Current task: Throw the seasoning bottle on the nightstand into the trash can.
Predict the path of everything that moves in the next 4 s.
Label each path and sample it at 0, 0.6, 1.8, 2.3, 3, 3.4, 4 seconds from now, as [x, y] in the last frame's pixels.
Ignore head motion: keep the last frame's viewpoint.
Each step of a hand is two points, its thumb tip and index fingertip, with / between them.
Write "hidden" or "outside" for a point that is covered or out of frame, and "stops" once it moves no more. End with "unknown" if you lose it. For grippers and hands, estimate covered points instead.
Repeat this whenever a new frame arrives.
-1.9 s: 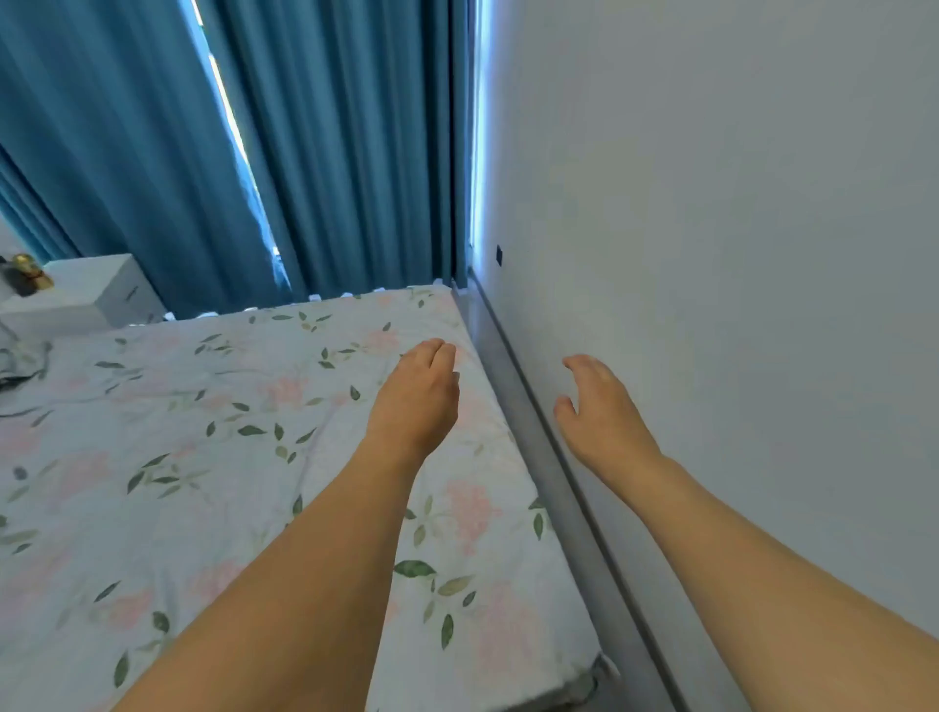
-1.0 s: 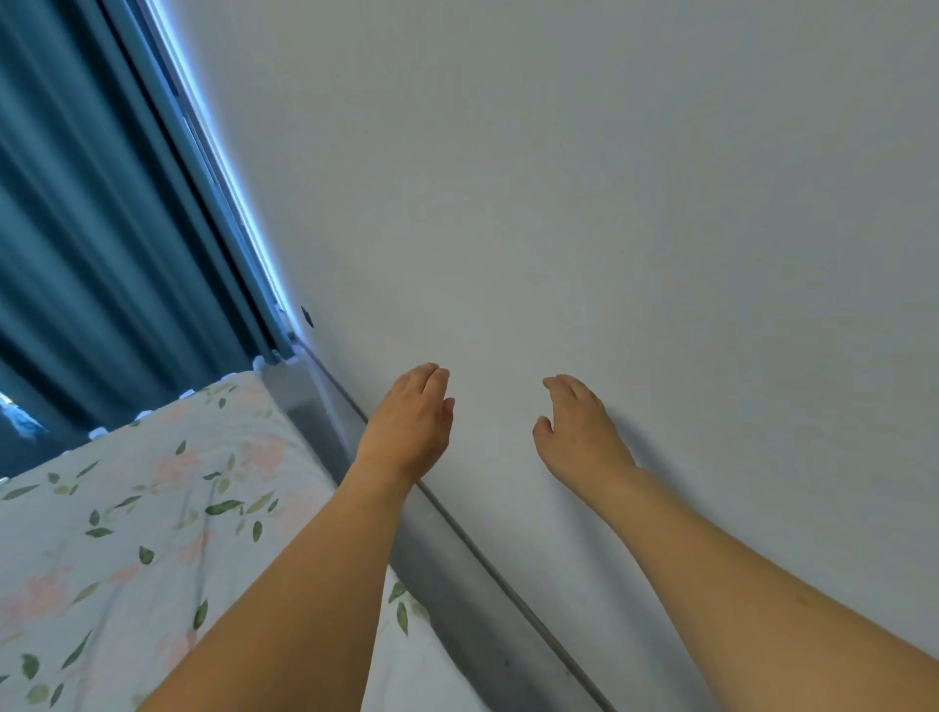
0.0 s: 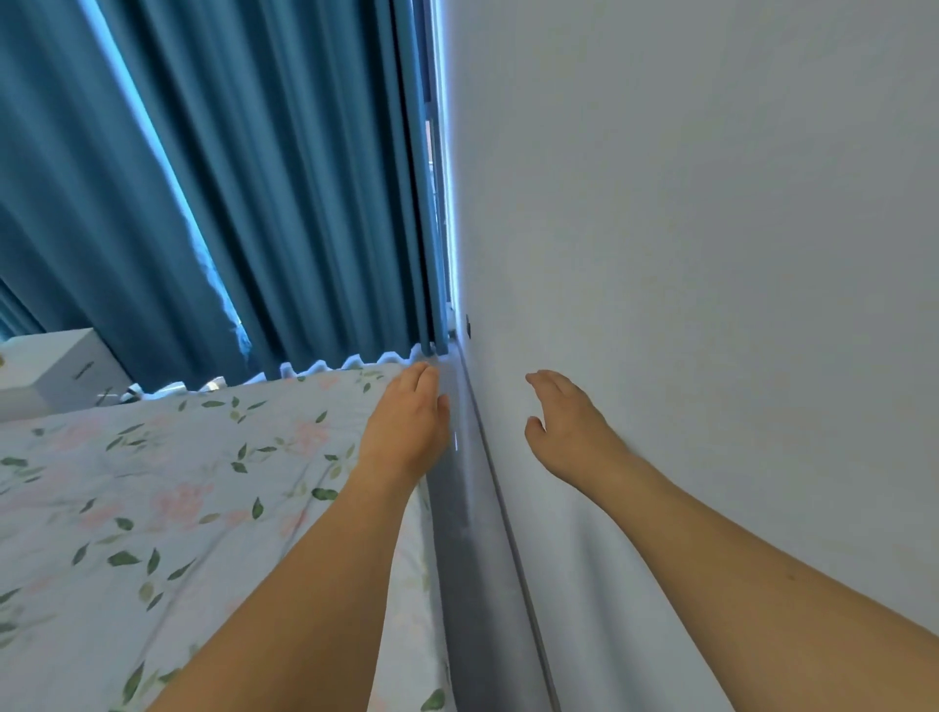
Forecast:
left hand: [441, 393]/[437, 373] [412, 313]/[409, 302] [393, 210]/[388, 201] [395, 182]/[391, 175] [376, 159]/[372, 154] [353, 157]/[348, 153] [261, 172]/[251, 171]
right hand: [534, 412]/[530, 368] [480, 315]/[474, 287] [431, 208]/[430, 195] [426, 188]/[424, 179] [404, 164]/[402, 158] [377, 160]/[374, 154] [288, 165]/[276, 160]

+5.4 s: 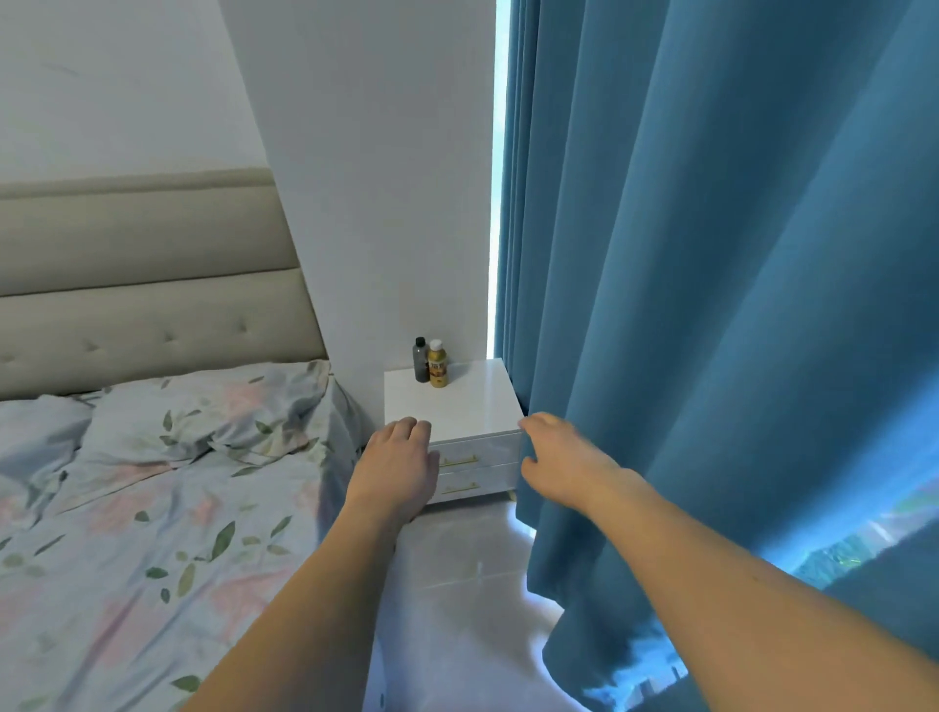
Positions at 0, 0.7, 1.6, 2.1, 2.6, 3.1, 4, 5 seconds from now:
dark gray bottle with black cap: [421, 361] [421, 361] [421, 361] [423, 361] [410, 308] [377, 310] [221, 424] outside
yellow bottle with white cap: [437, 364] [437, 364] [437, 364] [440, 364] [442, 306] [427, 319] [254, 382] outside
left hand: [435, 446]/[427, 423] [415, 335]/[410, 318] [417, 340]/[419, 331] [417, 343]/[418, 343] [405, 280]/[403, 282] [371, 283]/[368, 284] [200, 394]/[198, 402] outside
right hand: [531, 452]/[520, 417] [456, 337]/[459, 321] [434, 338]/[441, 334] [433, 346]/[442, 343] [434, 286]/[445, 281] [409, 287]/[418, 284] [233, 358]/[236, 349] outside

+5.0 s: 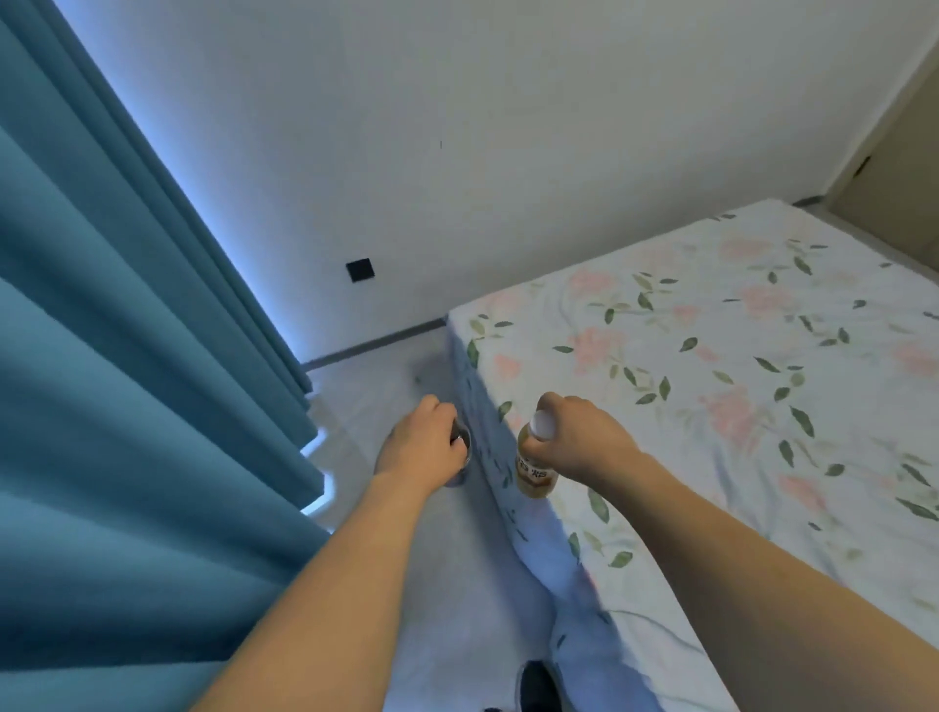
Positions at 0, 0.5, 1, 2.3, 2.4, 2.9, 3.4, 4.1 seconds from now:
dark gray bottle with black cap: [459, 451] [322, 368] [310, 261] [432, 116] [450, 113] [524, 91] [613, 77] [717, 57]
yellow bottle with white cap: [537, 458] [395, 346] [363, 247] [457, 115] [477, 112] [547, 86] [632, 79] [734, 61]
left hand: [458, 433]/[451, 429] [319, 348]/[313, 346] [306, 237]/[303, 238] [436, 102]/[438, 104] [455, 99]/[457, 101] [532, 75]/[536, 79] [621, 60]/[625, 67] [727, 42]/[729, 48]
right hand: [529, 436]/[540, 417] [379, 331]/[393, 316] [351, 228]/[363, 221] [457, 98]/[471, 100] [476, 95]/[490, 98] [551, 74]/[563, 73] [638, 64]/[654, 64] [744, 46]/[763, 45]

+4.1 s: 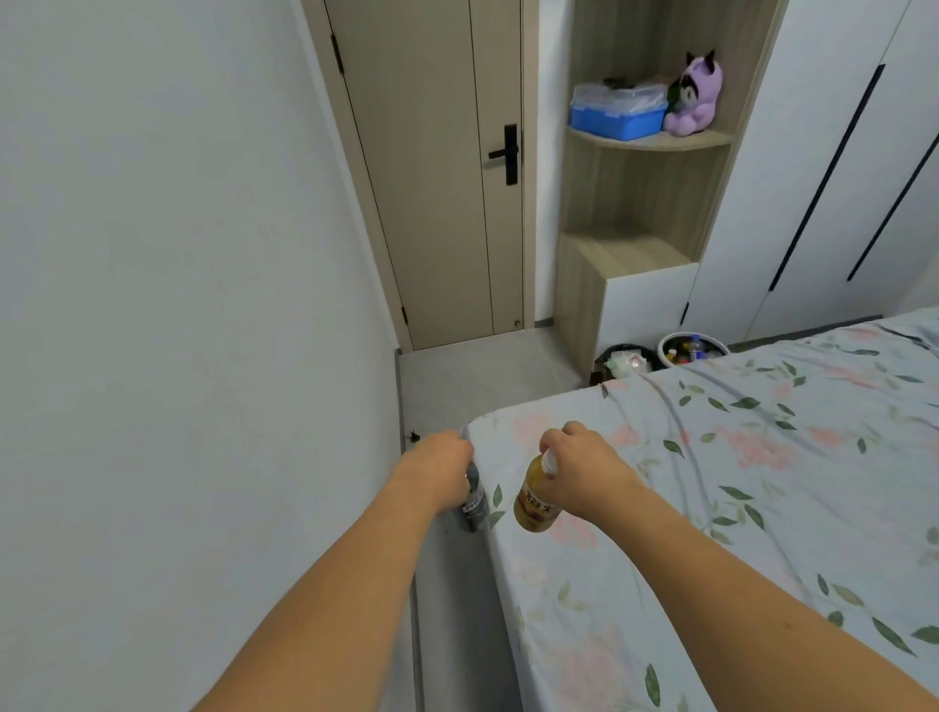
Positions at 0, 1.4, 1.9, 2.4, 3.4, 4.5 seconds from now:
dark gray bottle with black cap: [471, 496] [430, 274] [456, 233] [481, 204] [631, 218] [694, 337]
yellow bottle with white cap: [538, 493] [464, 263] [479, 220] [506, 200] [640, 228] [678, 347]
left hand: [460, 467]/[458, 463] [427, 259]/[425, 261] [452, 220]/[453, 221] [476, 191]/[477, 194] [633, 209]/[635, 211] [691, 336]/[691, 332]
right hand: [540, 472]/[540, 438] [465, 253]/[471, 240] [478, 207]/[486, 201] [507, 187]/[516, 187] [654, 219]/[663, 223] [669, 352]/[680, 351]

